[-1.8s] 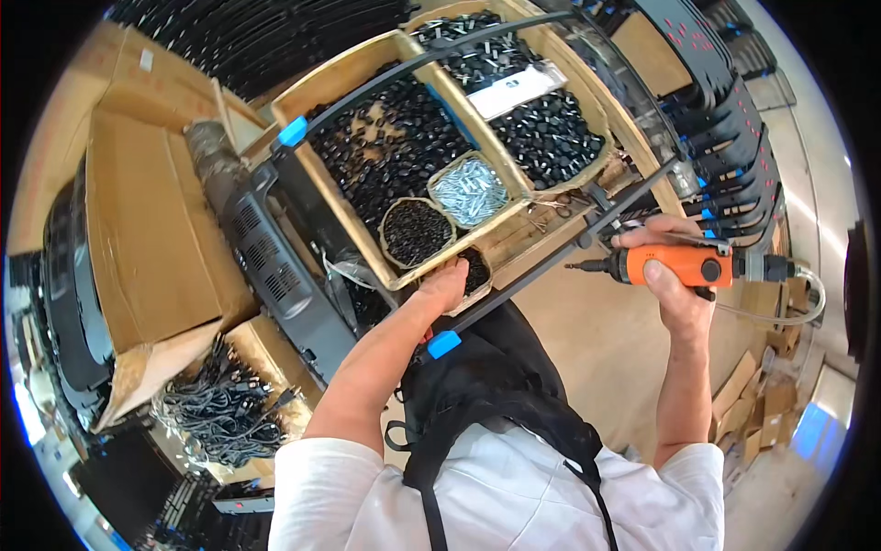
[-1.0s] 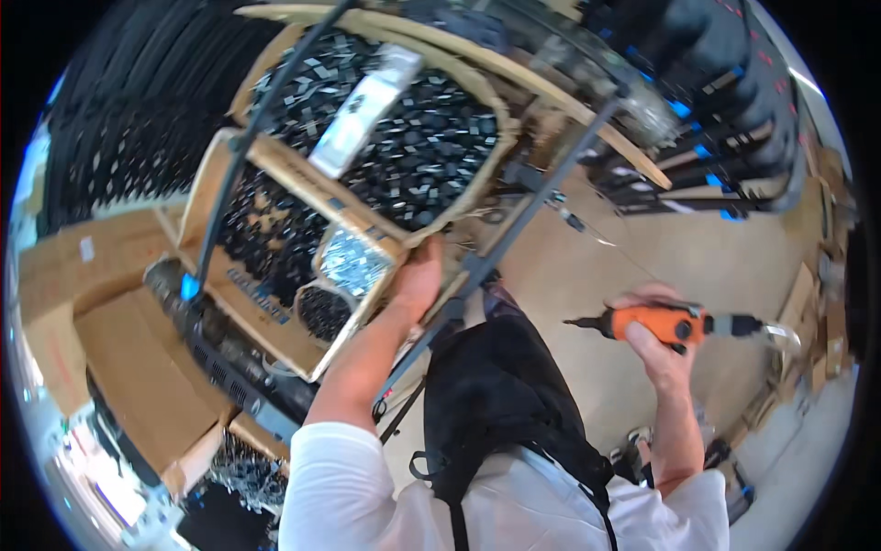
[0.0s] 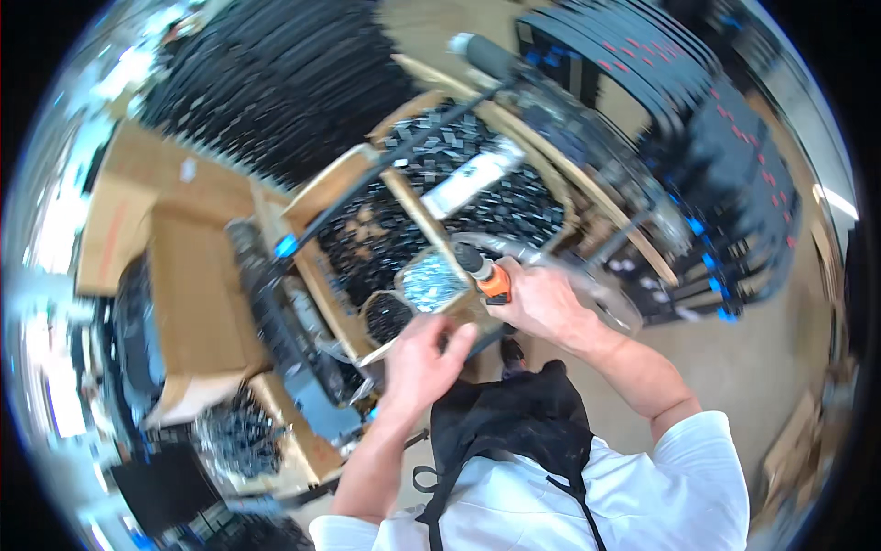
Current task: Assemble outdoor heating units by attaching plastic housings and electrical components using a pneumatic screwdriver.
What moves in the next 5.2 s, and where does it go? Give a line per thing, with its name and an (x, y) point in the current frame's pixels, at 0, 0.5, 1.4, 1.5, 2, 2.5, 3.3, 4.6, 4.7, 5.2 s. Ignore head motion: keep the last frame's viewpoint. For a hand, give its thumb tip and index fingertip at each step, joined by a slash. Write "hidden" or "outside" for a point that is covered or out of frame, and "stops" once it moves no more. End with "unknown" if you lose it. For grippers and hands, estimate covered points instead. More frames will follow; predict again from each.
orange pneumatic screwdriver: (493, 282) (366, 309) (221, 226) (210, 230) (220, 238) (223, 243) (214, 251) (211, 246) (215, 246) (226, 260)
left hand: (470, 331)/(451, 333) (380, 332)/(372, 344) (295, 290)/(305, 287) (283, 286)/(291, 277) (269, 275)/(272, 267) (271, 274)/(270, 262) (271, 269)/(269, 264) (204, 242)/(206, 240) (208, 241)/(210, 240) (227, 278)/(207, 272)
right hand: (493, 305)/(501, 278) (391, 317)/(393, 298) (218, 253)/(221, 227) (207, 254)/(209, 228) (221, 259)/(218, 240) (224, 261)/(222, 244) (218, 272)/(218, 259) (228, 271)/(222, 253) (228, 272)/(223, 256) (230, 280)/(228, 268)

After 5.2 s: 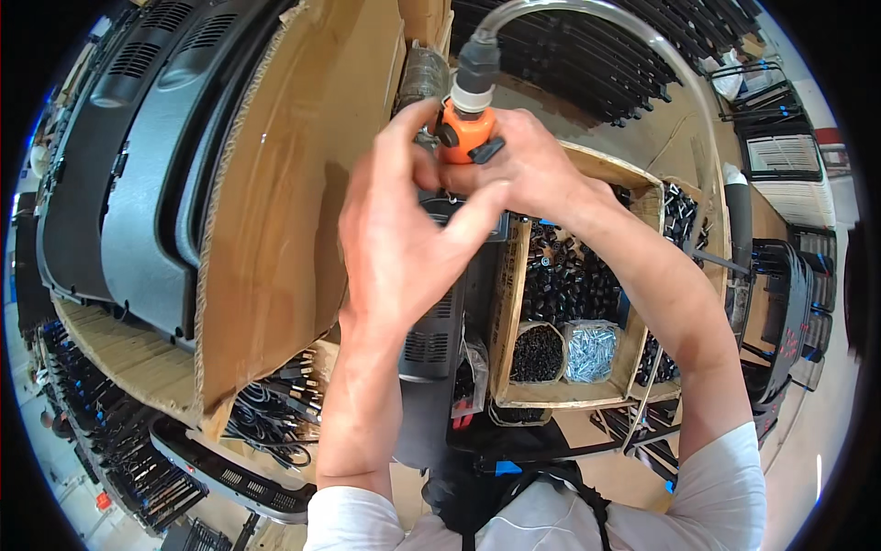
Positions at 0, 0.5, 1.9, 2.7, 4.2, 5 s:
orange pneumatic screwdriver: (467, 132) (437, 108) (705, 495) (661, 511) (656, 494) (662, 493)
left hand: (477, 192)/(427, 123) (453, 126)/(401, 62) (411, 159)/(401, 160) (570, 400)/(565, 393) (663, 510)/(675, 482) (502, 389)/(496, 381)
right hand: (450, 179)/(446, 142) (443, 145)/(441, 112) (702, 488)/(714, 466) (658, 505)/(668, 493) (636, 496)/(645, 486) (645, 496)/(662, 475)

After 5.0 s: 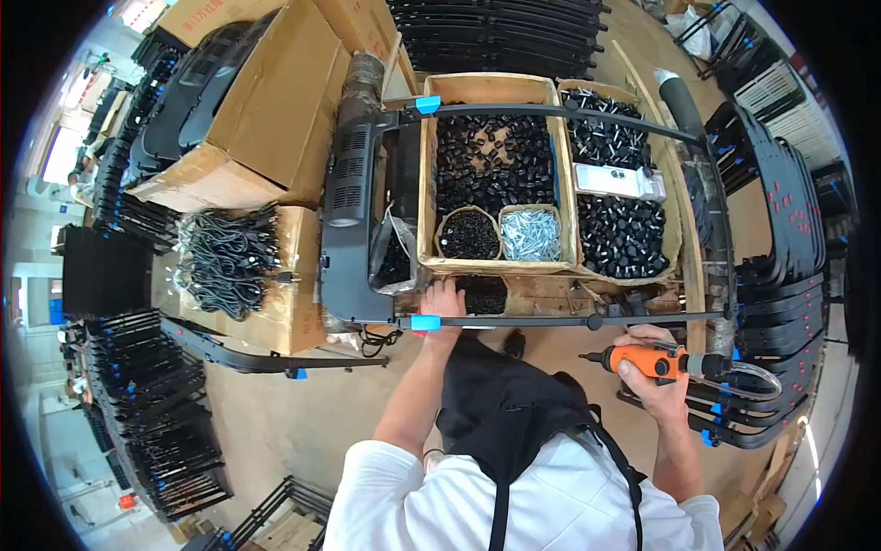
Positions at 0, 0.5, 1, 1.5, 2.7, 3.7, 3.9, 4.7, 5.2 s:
orange pneumatic screwdriver: (647, 361) (654, 346) (619, 288) (474, 160) (383, 66) (619, 214) (652, 389) (543, 299) (543, 299)
black metal frame with vented plastic housing: (347, 207) (347, 207) (347, 207) (347, 207) (347, 207) (347, 207) (347, 207) (343, 235) (371, 210)
left hand: (461, 295)/(454, 287) (472, 291)/(464, 289) (462, 324)/(468, 320) (388, 222)/(403, 218) (387, 117)/(384, 114) (398, 223)/(410, 220) (440, 280)/(446, 279) (484, 308)/(468, 312) (438, 301)/(454, 304)
right hand: (621, 367)/(635, 332) (628, 350)/(643, 312) (589, 294)/(601, 255) (434, 172)/(439, 129) (352, 79)/(359, 67) (590, 219)/(601, 197) (650, 379)/(648, 377) (536, 395)/(530, 393) (503, 96)/(526, 106)

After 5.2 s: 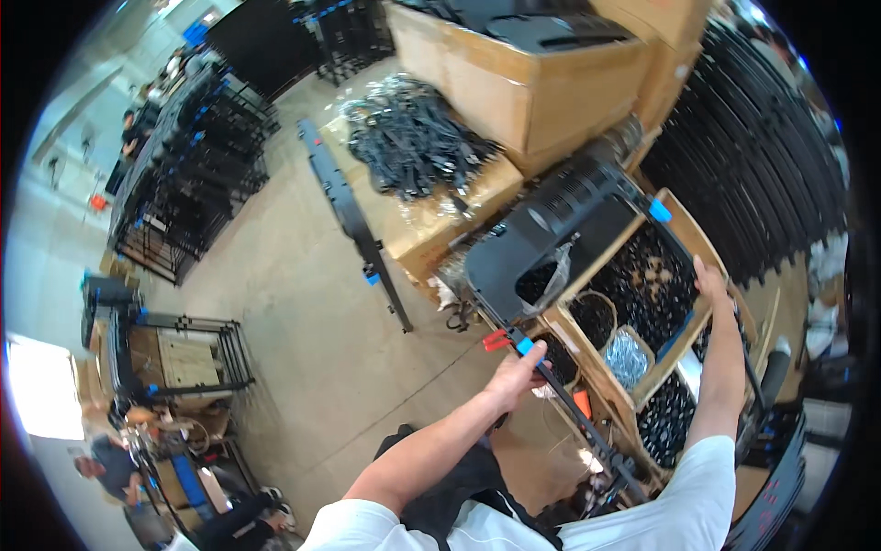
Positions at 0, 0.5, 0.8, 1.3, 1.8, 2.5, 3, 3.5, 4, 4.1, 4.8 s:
black metal frame with vented plastic housing: (544, 227) (407, 134) (176, 186) (280, 196) (295, 195) (339, 292) stops
black metal frame with blue tape: hidden hidden hidden hidden hidden outside outside outside outside (625, 550) (541, 428)
left hand: (543, 342)/(542, 353) (417, 359)/(436, 370) (234, 247)/(250, 238) (282, 198)/(286, 191) (317, 191)/(315, 184) (375, 363)/(378, 361) (545, 482)/(548, 476) outside outside outside (476, 259)/(472, 262)
right hand: (696, 256)/(698, 276) (765, 180)/(763, 203) (501, 196)/(555, 137) (383, 347)/(390, 335) (397, 341)/(405, 341) (498, 548)/(496, 550) outside outside outside outside (640, 544)/(637, 543)

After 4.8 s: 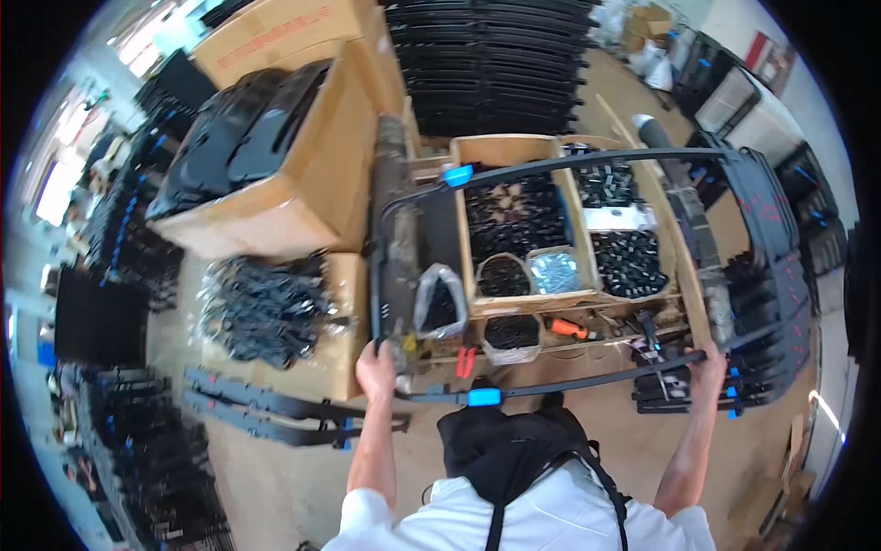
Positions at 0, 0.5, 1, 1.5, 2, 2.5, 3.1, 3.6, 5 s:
black metal frame with blue tape: (551, 386) (584, 370) (670, 344) stops
black pistol-grip pneumatic driver: (647, 326) (647, 326) (648, 323) (754, 356) (769, 318) (762, 321) (773, 288) (712, 157) (705, 162)
left hand: (386, 343)/(386, 347) (366, 349)/(353, 348) (484, 295)/(478, 288) (752, 317)/(749, 320) (766, 317)/(765, 320) (759, 320)/(757, 323) (774, 286)/(772, 291) (713, 148)/(713, 154) (708, 150)/(708, 153)
right hand: (705, 344)/(703, 346) (647, 358)/(646, 352) (636, 341)/(647, 338) (733, 371)/(735, 377) (749, 328)/(750, 339) (741, 337)/(740, 348) (754, 306)/(752, 314) (705, 171)/(707, 180) (698, 179)/(701, 183)

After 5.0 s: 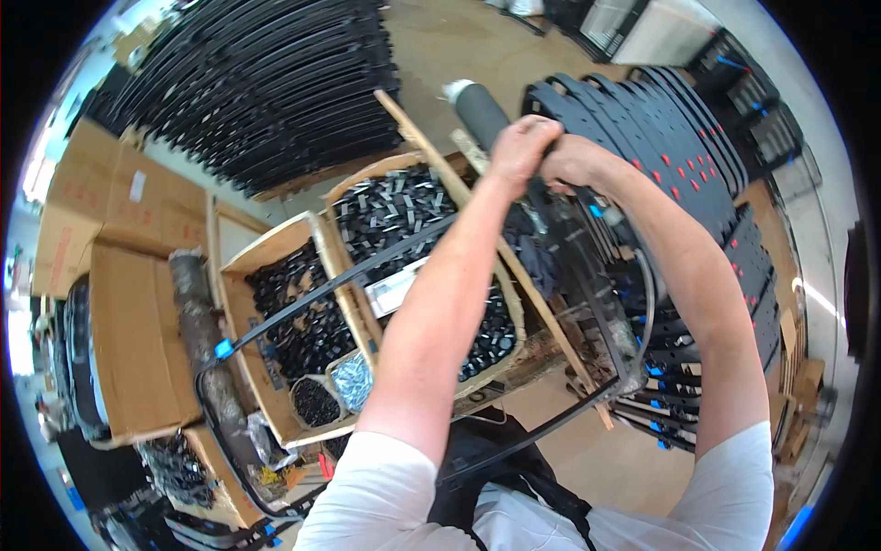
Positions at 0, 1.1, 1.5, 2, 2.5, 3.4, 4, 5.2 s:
black pistol-grip pneumatic driver: (546, 154) (315, 250) (319, 258) (320, 255) (397, 429) (447, 504) (450, 503) (280, 413)
left hand: (556, 122)/(559, 126) (304, 225)/(316, 226) (308, 237)/(321, 236) (304, 233)/(319, 232) (384, 426)/(399, 413) (450, 500)/(456, 494) (455, 502)/(460, 495) (264, 392)/(286, 393)
right hand: (549, 178)/(555, 182) (326, 274)/(353, 278) (330, 283)/(356, 288) (338, 279)/(348, 275) (403, 449)/(439, 440) (455, 523)/(476, 506) (462, 521)/(474, 503) (296, 433)/(273, 405)

